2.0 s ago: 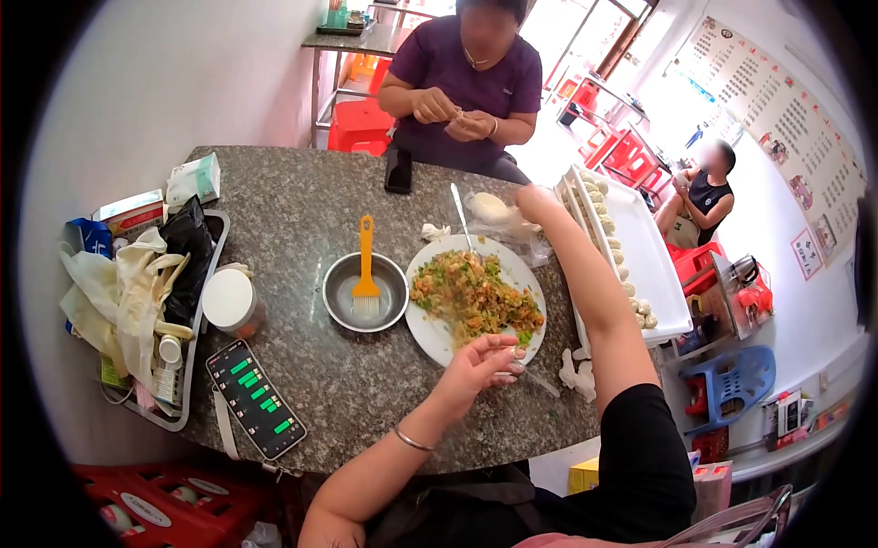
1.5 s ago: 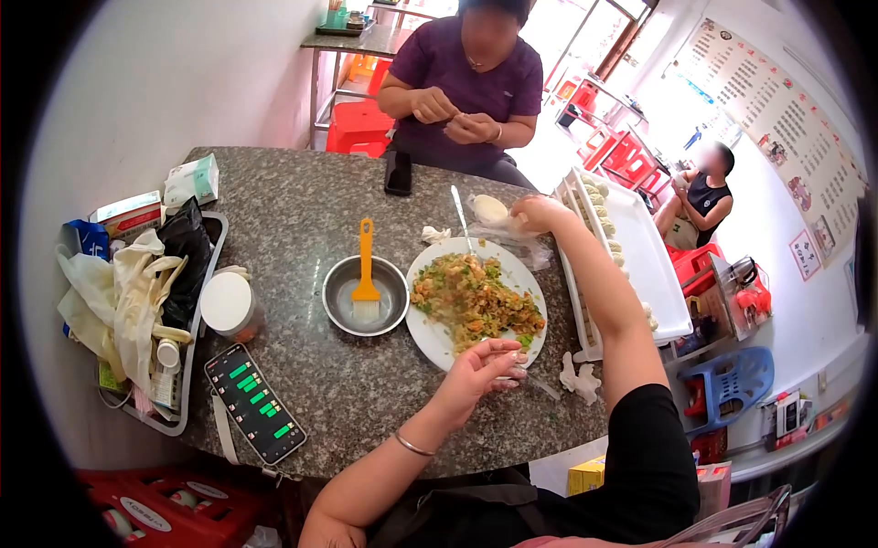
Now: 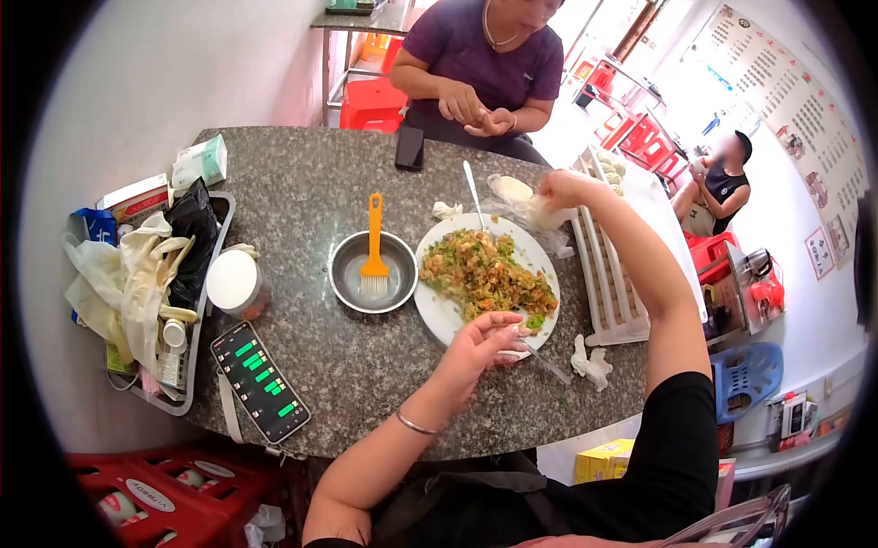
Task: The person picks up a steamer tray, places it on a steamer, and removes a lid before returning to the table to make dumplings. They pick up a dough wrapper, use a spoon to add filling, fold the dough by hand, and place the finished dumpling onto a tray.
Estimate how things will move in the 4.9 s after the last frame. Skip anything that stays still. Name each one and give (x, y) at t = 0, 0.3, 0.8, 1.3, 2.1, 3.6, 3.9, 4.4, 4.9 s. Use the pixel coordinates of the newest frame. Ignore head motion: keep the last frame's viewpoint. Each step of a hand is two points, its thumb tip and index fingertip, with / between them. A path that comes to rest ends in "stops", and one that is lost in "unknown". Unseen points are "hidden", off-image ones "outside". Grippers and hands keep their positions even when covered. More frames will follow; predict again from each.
stack of round dough wrappers: (547, 212) (563, 144) (505, 385) (497, 415) (510, 415) (559, 418) (587, 407) (591, 408) (572, 438)
left hand: (513, 329)/(521, 319) (510, 327)/(512, 308) (510, 405)/(500, 368) (499, 422)/(489, 400) (505, 424)/(497, 406) (549, 417)/(532, 398) (578, 414)/(566, 399) (583, 421)/(580, 400) (571, 462)/(552, 426)
right hand: (552, 211)/(549, 200) (572, 154)/(574, 140) (522, 387)/(522, 363) (508, 411)/(503, 394) (517, 414)/(514, 392) (576, 413)/(566, 396) (600, 406)/(590, 388) (593, 407)/(596, 390) (574, 428)/(570, 415)

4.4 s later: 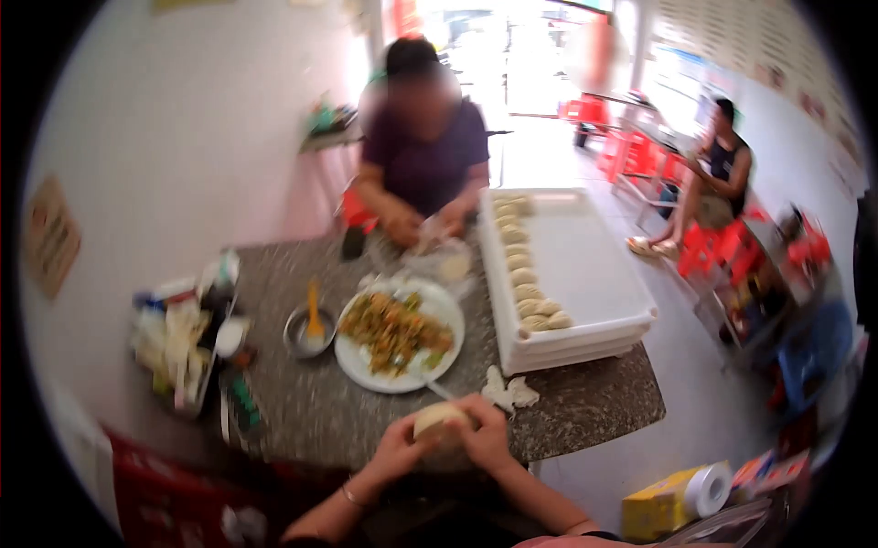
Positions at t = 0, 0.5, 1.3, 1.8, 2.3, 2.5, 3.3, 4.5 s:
stack of round dough wrappers: (440, 422) (409, 440) (399, 444) (402, 444) (417, 451) (411, 446) (391, 440) (328, 392)
smartphone with white strap: (247, 401) (247, 401) (240, 402) (249, 497) hidden hidden hidden hidden
left hand: (439, 436)/(442, 417) (407, 467)/(395, 431) (252, 421)/(199, 406) (238, 531)/(211, 507) (281, 437)/(256, 434) (290, 429)/(276, 424) (384, 443)/(382, 425) (323, 384)/(332, 377)
right hand: (444, 422)/(449, 406) (407, 434)/(415, 425) (396, 437)/(402, 430) (400, 435)/(404, 427) (414, 446)/(418, 436) (408, 442)/(414, 430) (381, 446)/(389, 427) (335, 382)/(341, 364)

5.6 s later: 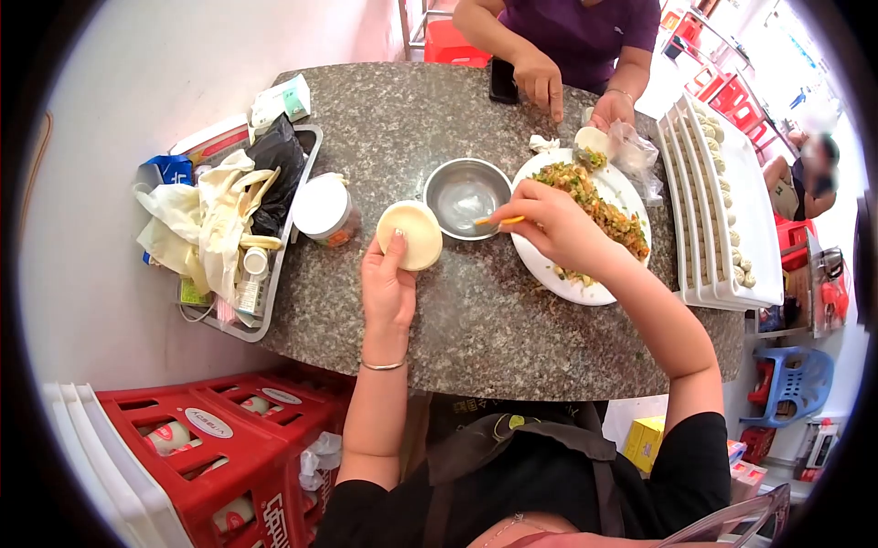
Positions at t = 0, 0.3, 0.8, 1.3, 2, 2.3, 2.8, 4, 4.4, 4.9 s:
stack of round dough wrappers: (409, 236) (418, 238) (417, 237) (408, 234) (440, 275) (543, 370) (573, 371) (569, 362) stops
orange-handled pastry brush: (494, 221) (494, 214) (478, 242) (478, 243) (474, 225) stops
metal spoon: hidden hidden hidden hidden hidden (624, 289) (634, 299) (604, 293) (591, 324) (594, 322)
round dough wrapper / dumpling: hidden hidden hidden hidden hidden hidden hidden (554, 323) (564, 306) (565, 305)
left hand: (394, 233)/(399, 218) (400, 237)/(415, 219) (396, 237)/(414, 221) (387, 236)/(403, 217) (443, 266)/(447, 241) (565, 372)/(577, 343) (590, 364)/(592, 340) (540, 318)/(551, 306) (547, 294)/(562, 287) (548, 296)/(565, 291)
right hand: (506, 228)/(495, 221) (524, 225)/(505, 211) (514, 231)/(501, 227) (515, 254)/(495, 248) (579, 269)/(569, 251) (652, 325)/(652, 311) (603, 364)/(601, 341) (619, 320)/(615, 301) (613, 353)/(608, 334) (614, 353)/(611, 334)

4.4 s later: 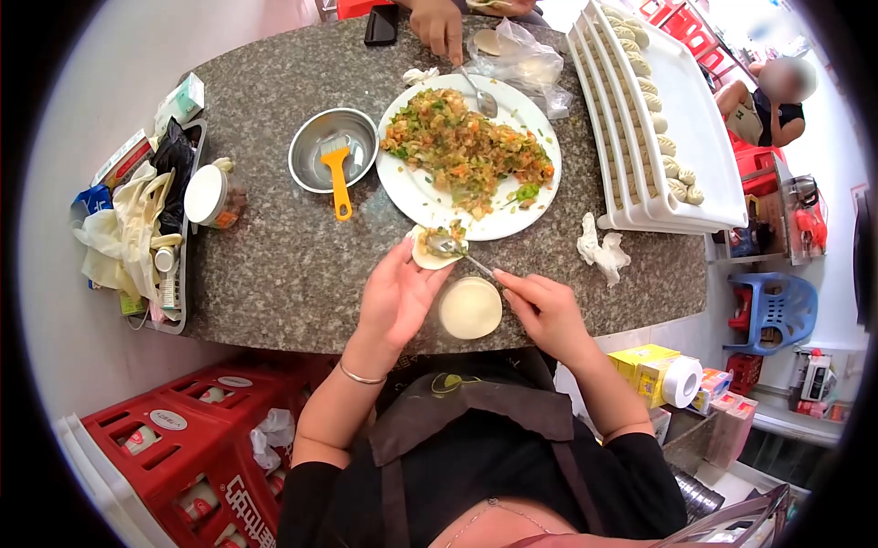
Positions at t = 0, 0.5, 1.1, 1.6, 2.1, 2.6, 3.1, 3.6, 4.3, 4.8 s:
metal spoon: (475, 263) (478, 261) (480, 255) (498, 237) (511, 225) stops
round dough wrapper / dumpling: (435, 247) (434, 245) (432, 248) (420, 230) (488, 163) (466, 160) (475, 177) (481, 184) (492, 186) (492, 188)
left hand: (406, 236)/(434, 224) (406, 238)/(436, 229) (395, 241)/(427, 233) (397, 233)/(419, 209) (484, 171)/(472, 143) (459, 175)/(457, 154) (468, 185)/(463, 166) (472, 190)/(470, 173) (477, 187)/(476, 178) (477, 188)/(475, 179)
right hand: (511, 294)/(500, 273) (514, 295)/(504, 273) (515, 288)/(503, 266) (527, 273)/(515, 251) (511, 178)/(511, 162) (490, 164)/(490, 160) (494, 180)/(499, 174) (499, 178)/(502, 174) stops

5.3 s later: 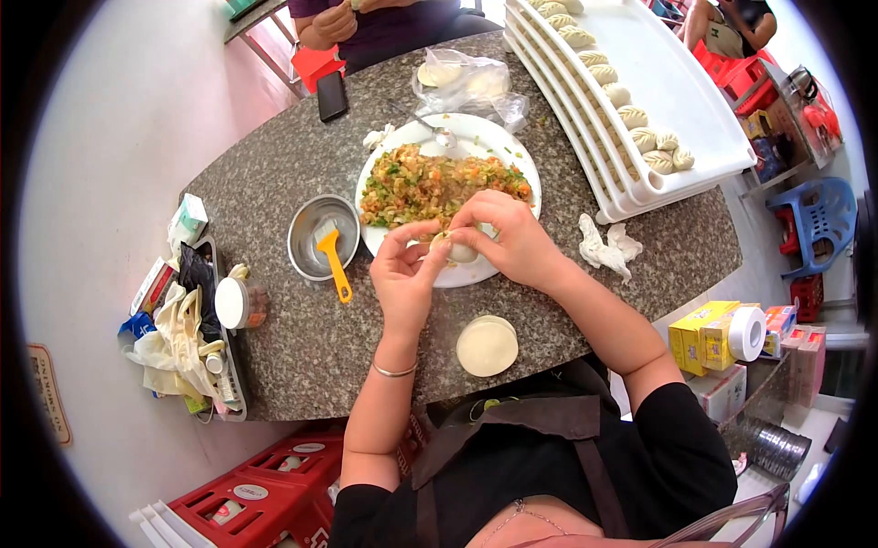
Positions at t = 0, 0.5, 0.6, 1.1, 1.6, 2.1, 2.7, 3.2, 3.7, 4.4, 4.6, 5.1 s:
metal spoon: (513, 254) (513, 254) (513, 254) (513, 254) (513, 254) (513, 254) (513, 254) (513, 254) (513, 254) (513, 254) (512, 250) (504, 227)
round dough wrapper / dumpling: (456, 247) (462, 244) (461, 246) (462, 246) (455, 246) (455, 249) (464, 255) (668, 104) (654, 114) stops
round dough wrapper / dumpling: hidden hidden hidden hidden hidden hidden hidden hidden hidden (483, 353) (472, 357) (454, 366)
left hand: (445, 242)/(440, 231) (449, 248)/(445, 237) (446, 246)/(441, 235) (449, 248)/(447, 237) (439, 246)/(439, 235) (438, 246)/(440, 229) (441, 248)/(449, 224) (484, 346)/(479, 327) (479, 344)/(478, 338) (476, 358)/(469, 345) (467, 361)/(464, 355) (439, 355)/(447, 343)
right hand: (461, 234)/(463, 228) (459, 233)/(465, 227) (458, 232)/(464, 226) (458, 234)/(465, 229) (455, 233)/(462, 229) (452, 235)/(461, 230) (468, 284)/(445, 232) (668, 94)/(663, 85) (658, 92)/(676, 106) (582, 239)/(582, 193) (539, 281)/(542, 237) (531, 264)/(514, 243)

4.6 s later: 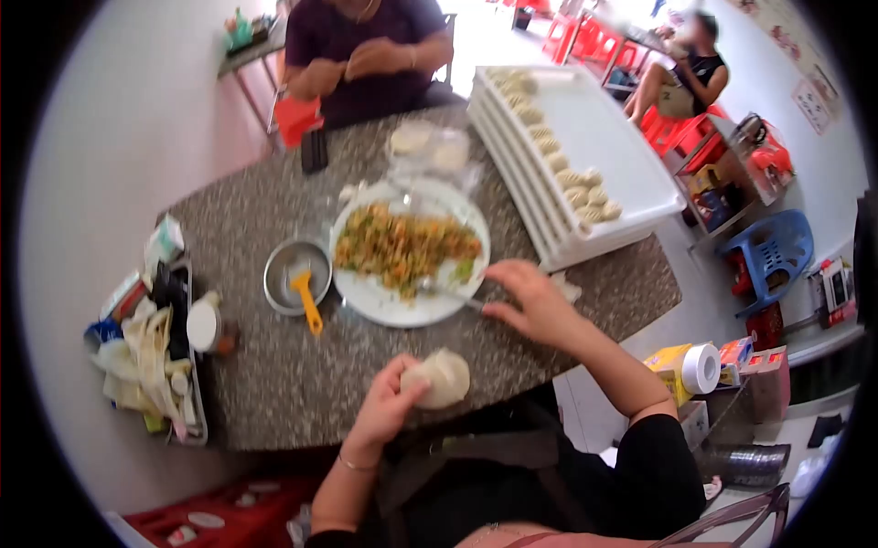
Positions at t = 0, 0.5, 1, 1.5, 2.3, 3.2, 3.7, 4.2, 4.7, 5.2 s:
metal spoon: (464, 299) (453, 279) (448, 296) (425, 305) (427, 323) (447, 288) (481, 312) hidden hidden hidden
round dough wrapper / dumpling: (431, 379) (415, 387) (395, 355) (396, 337) (396, 335) (387, 284) (402, 266) (401, 271) (408, 273) (413, 277)
left hand: (427, 382)/(424, 378) (402, 377)/(409, 367) (368, 350)/(392, 338) (364, 329)/(393, 318) (370, 335)/(394, 323) (393, 299)/(384, 266) (398, 284)/(390, 268) (398, 284)/(397, 271) stops
right hand: (488, 313)/(489, 277) (480, 301)/(466, 284) (476, 318)/(460, 303) (458, 322)/(444, 307) (461, 340)/(443, 326) (463, 304)/(455, 288) (417, 264)/(414, 259) (419, 267)/(420, 261) (423, 266)/(426, 262) (423, 270)/(426, 264)

